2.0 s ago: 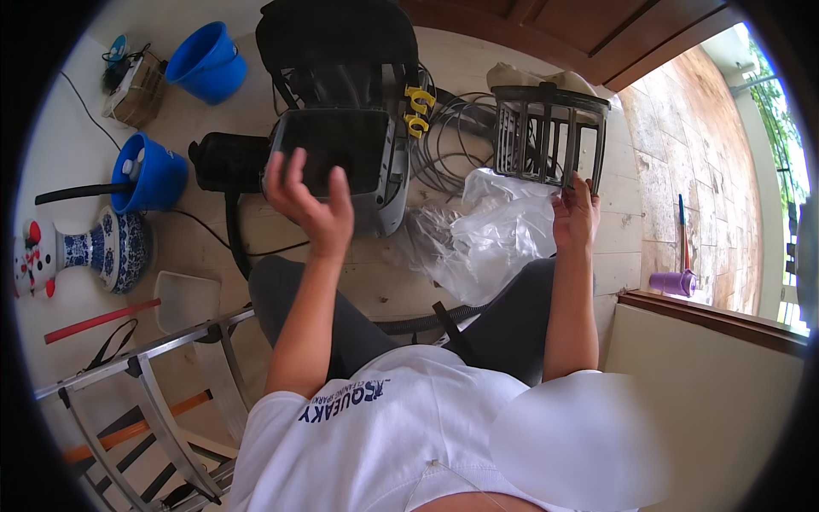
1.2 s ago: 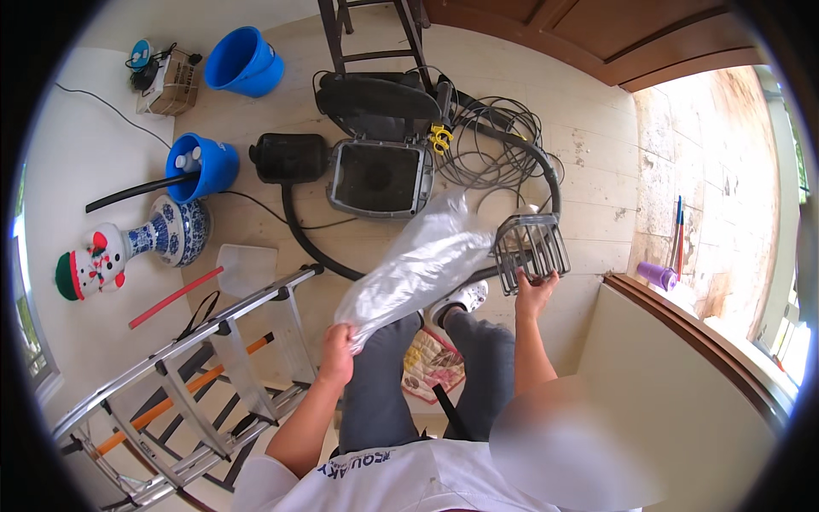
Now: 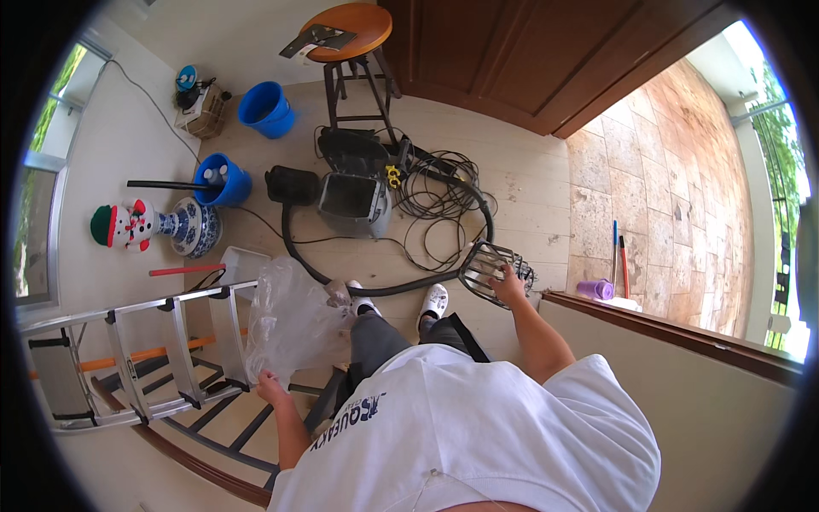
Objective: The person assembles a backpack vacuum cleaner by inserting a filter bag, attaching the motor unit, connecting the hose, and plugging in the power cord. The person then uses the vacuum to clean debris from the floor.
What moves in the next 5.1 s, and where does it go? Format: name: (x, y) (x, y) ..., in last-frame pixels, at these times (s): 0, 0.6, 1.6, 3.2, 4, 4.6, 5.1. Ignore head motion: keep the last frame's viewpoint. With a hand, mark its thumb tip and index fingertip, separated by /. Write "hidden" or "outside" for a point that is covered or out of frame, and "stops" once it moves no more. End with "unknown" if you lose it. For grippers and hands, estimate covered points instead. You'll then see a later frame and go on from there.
gray filter basket with beige cloth bag: (495, 271) (517, 270) (357, 291) (163, 280) (396, 205) (368, 217) (323, 126)
clear plastic bag: (294, 320) (302, 301) (308, 272) stops
left hand: (264, 372)/(267, 368) (359, 338)/(352, 343) (316, 356)/(315, 359) (270, 333)/(274, 332) (285, 318)/(290, 319) (294, 332)/(298, 332) (287, 320)/(292, 322)
right hand: (487, 280)/(503, 267) (505, 282)/(522, 270) (391, 299)/(391, 277) (214, 308)/(199, 307) (399, 229)/(404, 207) (379, 244)/(381, 233) (349, 159)/(359, 139)

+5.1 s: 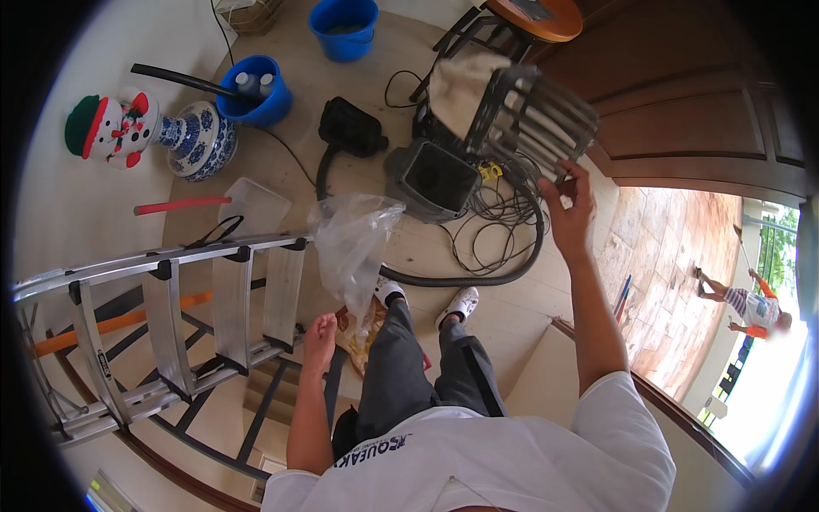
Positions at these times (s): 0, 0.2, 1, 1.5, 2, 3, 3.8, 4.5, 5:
gray filter basket with beige cloth bag: (518, 115) (590, 61) (531, 264) (531, 244) (517, 284) (517, 269) (513, 288) (528, 283) (520, 282)
left hand: (333, 317)/(334, 316) (332, 322)/(331, 320) (334, 299)/(318, 281) (430, 251)/(414, 244) (492, 255)/(481, 255) (540, 279)/(529, 257) (507, 253)/(514, 247) (516, 258)/(526, 244) (516, 269)/(520, 258)
right hand: (542, 183)/(560, 164) (559, 128)/(595, 113) (530, 280)/(540, 269) (533, 249)/(544, 249) (555, 286)/(549, 290) (544, 266)/(522, 261) (537, 267)/(523, 265) (555, 264)/(537, 262) (548, 269)/(533, 267)

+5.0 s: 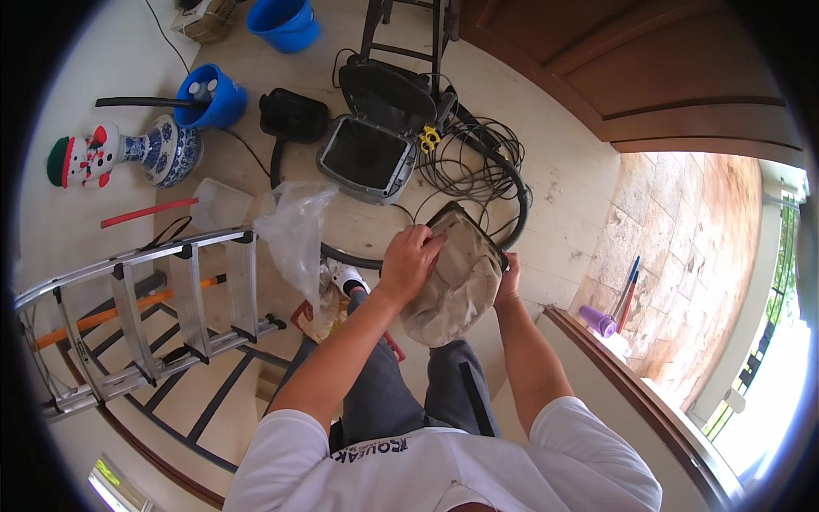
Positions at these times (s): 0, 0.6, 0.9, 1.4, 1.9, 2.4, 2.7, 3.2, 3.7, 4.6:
gray filter basket with beige cloth bag: (457, 269) (451, 267) (458, 262) (444, 268) (454, 270) (448, 269) (446, 267) (473, 264) (489, 240) (234, 269)
clear plastic bag: (294, 233) (294, 233) (294, 233) (294, 233) (294, 233) (294, 233) (294, 233) (286, 231) (299, 228) (264, 225)
left hand: (438, 253)/(443, 238) (424, 233)/(427, 232) (422, 247)/(424, 239) (418, 226)/(421, 220) (427, 247)/(424, 243) (422, 233)/(426, 233) (424, 226)/(424, 229) (330, 224)/(328, 223) (329, 256)/(320, 249) (272, 276)/(269, 276)
right hand: (505, 252)/(485, 249) (501, 245)/(483, 244) (508, 245)/(493, 245) (492, 243)/(478, 247) (507, 254)/(493, 258) (494, 247)/(481, 252) (493, 245)/(482, 250) (527, 252)/(519, 258) (503, 242)/(530, 223) (285, 280)/(294, 245)

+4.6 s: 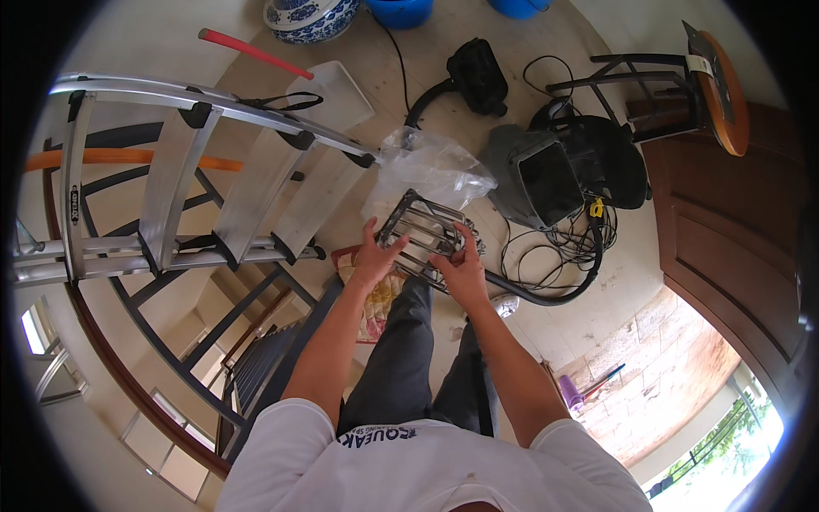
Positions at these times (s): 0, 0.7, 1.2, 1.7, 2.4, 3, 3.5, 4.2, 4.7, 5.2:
gray filter basket with beige cloth bag: (429, 239) (321, 200) (325, 196) stops
gray backpack vacuum body with black harness: (548, 173) (548, 173) (548, 173) (551, 175) (474, 232) (451, 238) (452, 221) (518, 258) (596, 292) (548, 279)
left hand: (402, 236)/(384, 224) (286, 230)/(299, 221) (275, 237)/(289, 229) (316, 228)/(325, 231) (388, 258)/(364, 256) (367, 252)/(355, 235) (507, 164)/(466, 142) (527, 280)/(515, 276) (578, 342)/(568, 317) (524, 313)/(518, 299)
right hand: (434, 259)/(456, 227) (465, 255)/(470, 239) (541, 230)/(558, 213) (617, 145)/(627, 153) (476, 304)/(477, 292) (532, 268)/(543, 272) (524, 258)/(531, 256) (521, 351)/(520, 354) (566, 401)/(564, 407) (537, 376)/(534, 380)

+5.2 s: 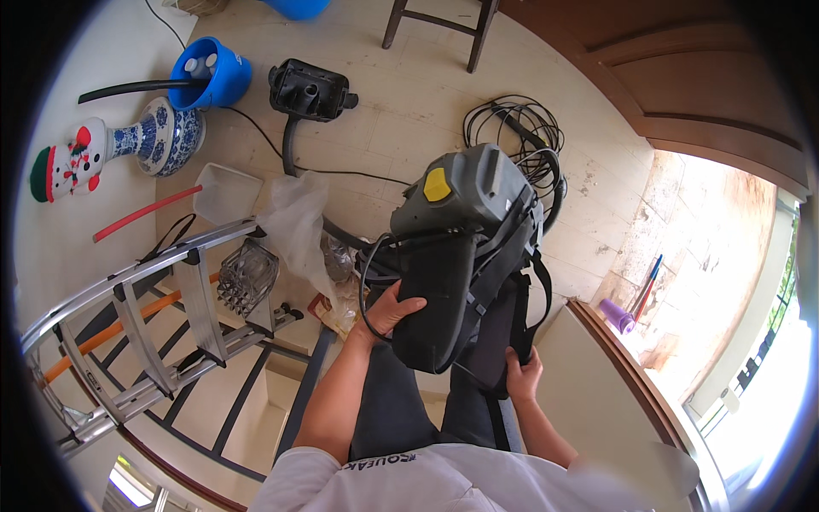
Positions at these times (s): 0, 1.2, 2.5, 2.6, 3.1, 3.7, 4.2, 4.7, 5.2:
gray backpack vacuum body with black harness: (463, 237) (464, 270) (442, 290) (435, 300) (430, 298) (443, 296) (463, 299) (466, 303) (465, 290)
left hand: (423, 299)/(427, 281) (499, 434)/(487, 376) (369, 272)/(362, 263) (361, 283)/(356, 272) (351, 284)/(348, 274) (369, 285)/(363, 274) (392, 269)/(388, 265) (407, 276)/(398, 275) (403, 251)/(397, 254)
right hand: (512, 346)/(516, 349) (531, 268)/(509, 261) (496, 344)/(512, 327) (553, 335)/(534, 328) (565, 297)/(545, 304) (568, 298)/(549, 302) (536, 303)/(525, 299) (536, 302)/(530, 300) (549, 290)/(539, 288)

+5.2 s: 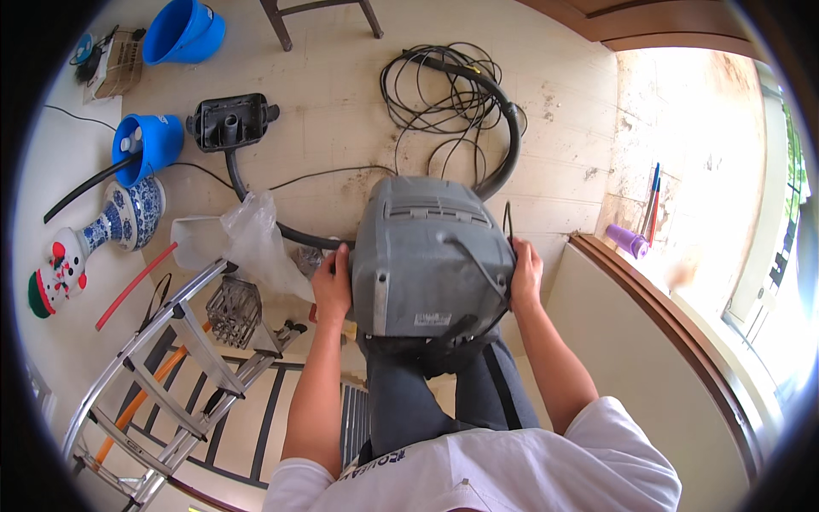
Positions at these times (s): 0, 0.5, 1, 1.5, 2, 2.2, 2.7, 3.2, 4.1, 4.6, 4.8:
gray backpack vacuum body with black harness: (429, 266) (427, 267) (442, 276) (453, 268) (467, 253) (468, 248) (475, 236) (482, 232) (493, 270) (533, 293) (532, 296)
left hand: (342, 249)/(344, 253) (341, 261)/(343, 262) (359, 272)/(357, 273) (374, 254)/(374, 253) (407, 210)/(399, 220) (408, 200)/(399, 211) (429, 189)/(407, 200) (433, 185)/(407, 196) (515, 228)/(493, 208) (399, 266)/(405, 273) (422, 283)/(423, 283)
right hand: (519, 241)/(509, 241) (519, 260)/(506, 259) (530, 275)/(519, 274) (542, 268)/(546, 260) (444, 338)/(443, 320) (448, 332)/(449, 304) (468, 323)/(472, 317) (437, 341)/(442, 315) (536, 330)/(533, 321) (598, 364)/(577, 355) (616, 356)/(593, 348)

